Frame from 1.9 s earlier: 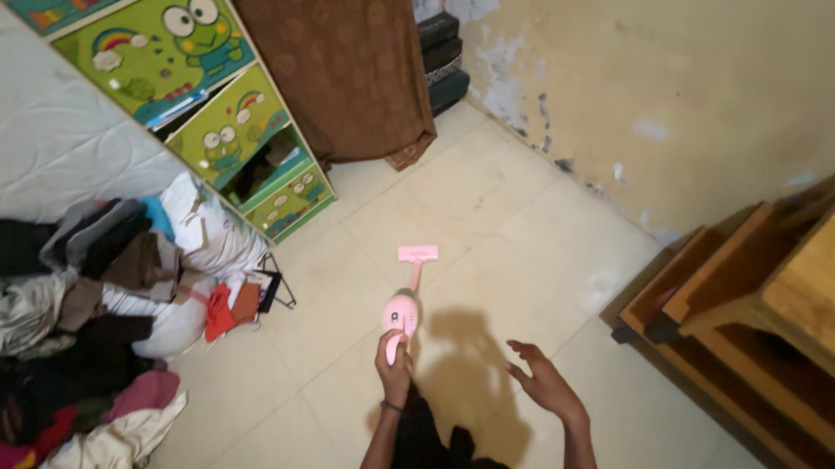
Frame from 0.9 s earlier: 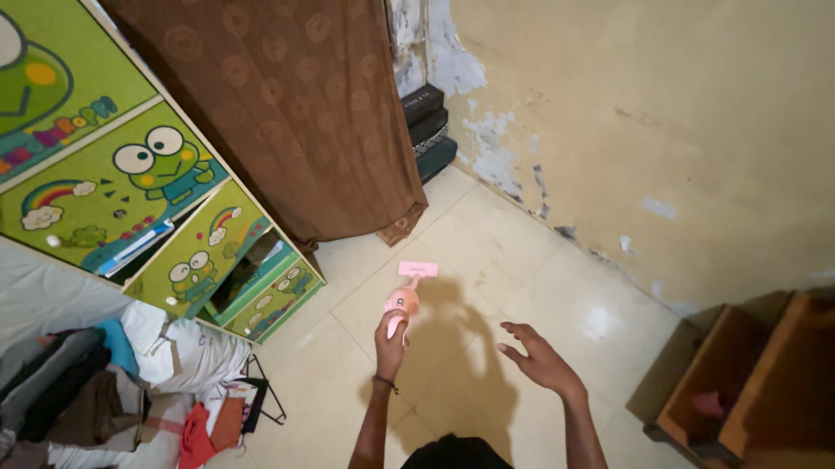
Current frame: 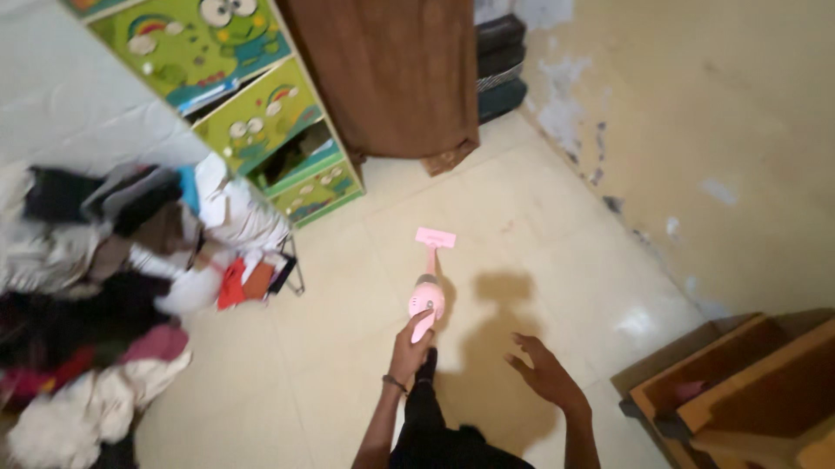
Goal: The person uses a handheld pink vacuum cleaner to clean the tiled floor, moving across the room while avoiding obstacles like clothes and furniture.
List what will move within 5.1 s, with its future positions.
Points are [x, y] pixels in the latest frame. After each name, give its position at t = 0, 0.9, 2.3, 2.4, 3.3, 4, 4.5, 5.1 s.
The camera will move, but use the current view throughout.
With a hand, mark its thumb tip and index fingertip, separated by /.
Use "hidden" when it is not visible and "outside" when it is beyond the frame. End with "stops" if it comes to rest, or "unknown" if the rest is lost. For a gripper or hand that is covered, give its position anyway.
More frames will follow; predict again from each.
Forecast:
pink handheld vacuum cleaner: [427, 292] outside outside outside outside [417, 334] [426, 279] [433, 317]
left hand: [430, 333]/[430, 312] outside outside outside outside [422, 368]/[421, 351] [455, 317]/[430, 298] [409, 382]/[375, 355]
right hand: [509, 358]/[514, 336] outside outside outside outside [432, 380]/[434, 354] [442, 303]/[444, 290] [451, 339]/[452, 331]

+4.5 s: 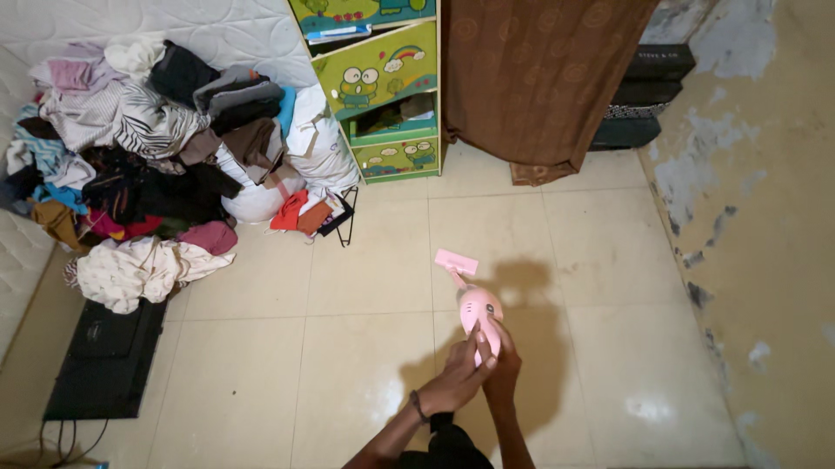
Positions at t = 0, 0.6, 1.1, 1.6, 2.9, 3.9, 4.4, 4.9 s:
pink handheld vacuum cleaner: [476, 301] [466, 342] [432, 467] outside outside outside [432, 355] [421, 325]
left hand: [490, 361]/[472, 322] [410, 410]/[389, 357] outside outside outside outside [317, 456]/[309, 431] [292, 411]/[287, 391]
right hand: [482, 335]/[491, 321] [474, 374]/[480, 367] outside outside outside outside [435, 412]/[438, 400] [422, 370]/[428, 357]

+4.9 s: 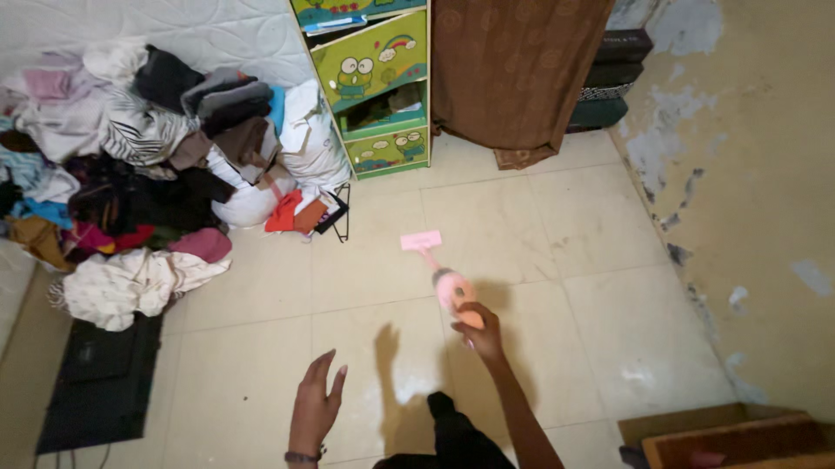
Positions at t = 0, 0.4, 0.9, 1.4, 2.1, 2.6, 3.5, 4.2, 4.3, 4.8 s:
pink handheld vacuum cleaner: [450, 285] [436, 349] [447, 456] outside outside outside outside outside outside outside
left hand: [343, 370]/[333, 354] outside/[332, 444] outside outside outside outside outside outside outside outside
right hand: [455, 327]/[460, 315] [441, 387]/[445, 376] outside outside outside outside outside outside outside outside

